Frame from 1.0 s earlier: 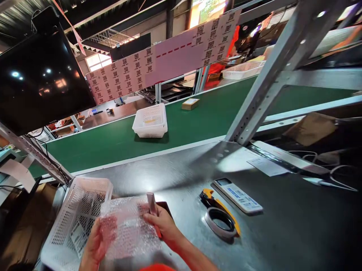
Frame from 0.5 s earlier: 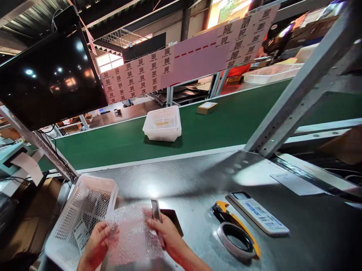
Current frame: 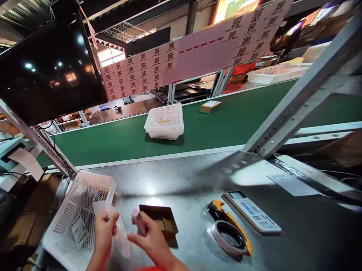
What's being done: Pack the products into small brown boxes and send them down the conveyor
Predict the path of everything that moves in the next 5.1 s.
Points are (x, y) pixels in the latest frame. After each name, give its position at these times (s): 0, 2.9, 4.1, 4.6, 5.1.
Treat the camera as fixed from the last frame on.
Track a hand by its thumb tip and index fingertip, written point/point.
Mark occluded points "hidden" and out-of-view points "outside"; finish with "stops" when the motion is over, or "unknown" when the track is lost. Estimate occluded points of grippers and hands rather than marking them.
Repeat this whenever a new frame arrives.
clear bubble wrap pouch: (115, 228) (132, 226) (132, 219) (130, 215) (135, 211)
slim pink product box: (139, 222) (118, 229) (124, 226) (122, 225) (121, 223)
left hand: (118, 212)/(114, 219) (120, 224)/(113, 211) (120, 214)/(126, 209) unknown

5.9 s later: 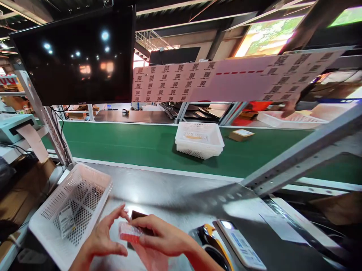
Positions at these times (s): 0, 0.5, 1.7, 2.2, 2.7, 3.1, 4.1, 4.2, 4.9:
clear bubble wrap pouch: (144, 245) (133, 233) (140, 224) (136, 228) (137, 228) (146, 233) hidden hidden hidden
slim pink product box: (131, 234) (131, 224) (140, 224) hidden hidden hidden hidden hidden hidden
small brown cardboard box: (139, 218) (139, 218) (145, 230) (145, 229) (144, 227) (136, 227) (133, 229) (135, 227) (142, 254)
left hand: (124, 250)/(122, 208) (126, 218)/(127, 218) (135, 227)/(133, 212) (132, 232)/(130, 217) (130, 231)/(132, 219) (144, 238)/(143, 238) (130, 247)/(134, 231) (130, 238)/(133, 220) (123, 246)/(136, 248)
right hand: (138, 242)/(128, 237) (134, 220)/(127, 213) (149, 234)/(144, 230) unknown

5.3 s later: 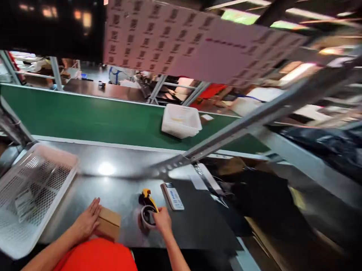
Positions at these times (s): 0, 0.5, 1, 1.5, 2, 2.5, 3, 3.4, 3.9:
small brown cardboard box: (107, 224) (100, 233) (99, 233) (101, 227) (100, 223) (100, 222) (101, 223) (102, 226) (104, 226)
yellow tape dispenser: (149, 210) (106, 228) (106, 228) (105, 225) (108, 226) (107, 226) (106, 226) (107, 227) (130, 242)
left hand: (95, 221)/(103, 209) (95, 226)/(102, 213) (100, 213)/(101, 222) (93, 211)/(96, 218) (89, 207)/(91, 212) (91, 209)/(94, 214) (91, 211)/(92, 211) (97, 202)/(96, 207) (99, 202)/(96, 207)
right hand: (153, 213)/(152, 209) (120, 234)/(109, 221) (124, 237)/(111, 222) (123, 239)/(108, 225) (124, 238)/(111, 224) (123, 237)/(110, 224) (124, 237)/(110, 224) (123, 238)/(109, 224) (147, 259)/(131, 241)

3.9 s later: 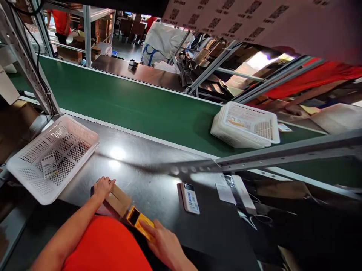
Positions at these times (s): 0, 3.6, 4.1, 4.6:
small brown cardboard box: (115, 200) hidden (124, 216) (124, 216)
yellow tape dispenser: (141, 223) (175, 213) stops
white shipping label: (49, 166) (122, 205) (121, 205) (119, 197)
left hand: (113, 180)/(109, 183) (117, 185)/(116, 183) (122, 184)/(119, 184) (121, 184)/(119, 187)

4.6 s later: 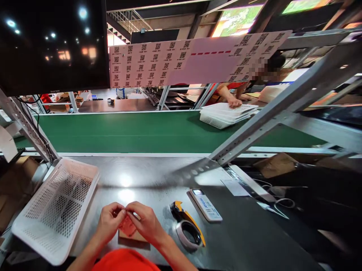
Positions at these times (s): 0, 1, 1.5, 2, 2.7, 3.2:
small brown cardboard box: (133, 233) (133, 233) (133, 233) (129, 226) (133, 225) (132, 225)
white shipping label: (128, 224) (133, 241) (152, 222) (136, 234) (132, 236) (136, 236)
left hand: (127, 210)/(126, 215) (131, 223)/(129, 226) (109, 231)/(110, 231) (114, 245)/(121, 236) (115, 246)/(121, 238) (114, 244)/(123, 234)
right hand: (127, 211)/(124, 213) (132, 224)/(129, 226) (157, 206)/(158, 206) (141, 219)/(142, 214) (131, 234)/(124, 219) (133, 232)/(130, 213)

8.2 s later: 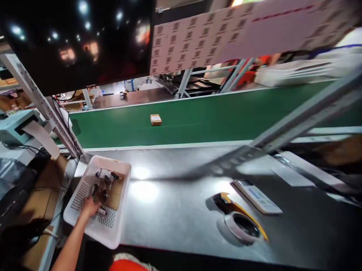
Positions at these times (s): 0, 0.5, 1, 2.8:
flat brown cardboard box blank: (112, 193) (108, 189) (102, 182) (193, 239)

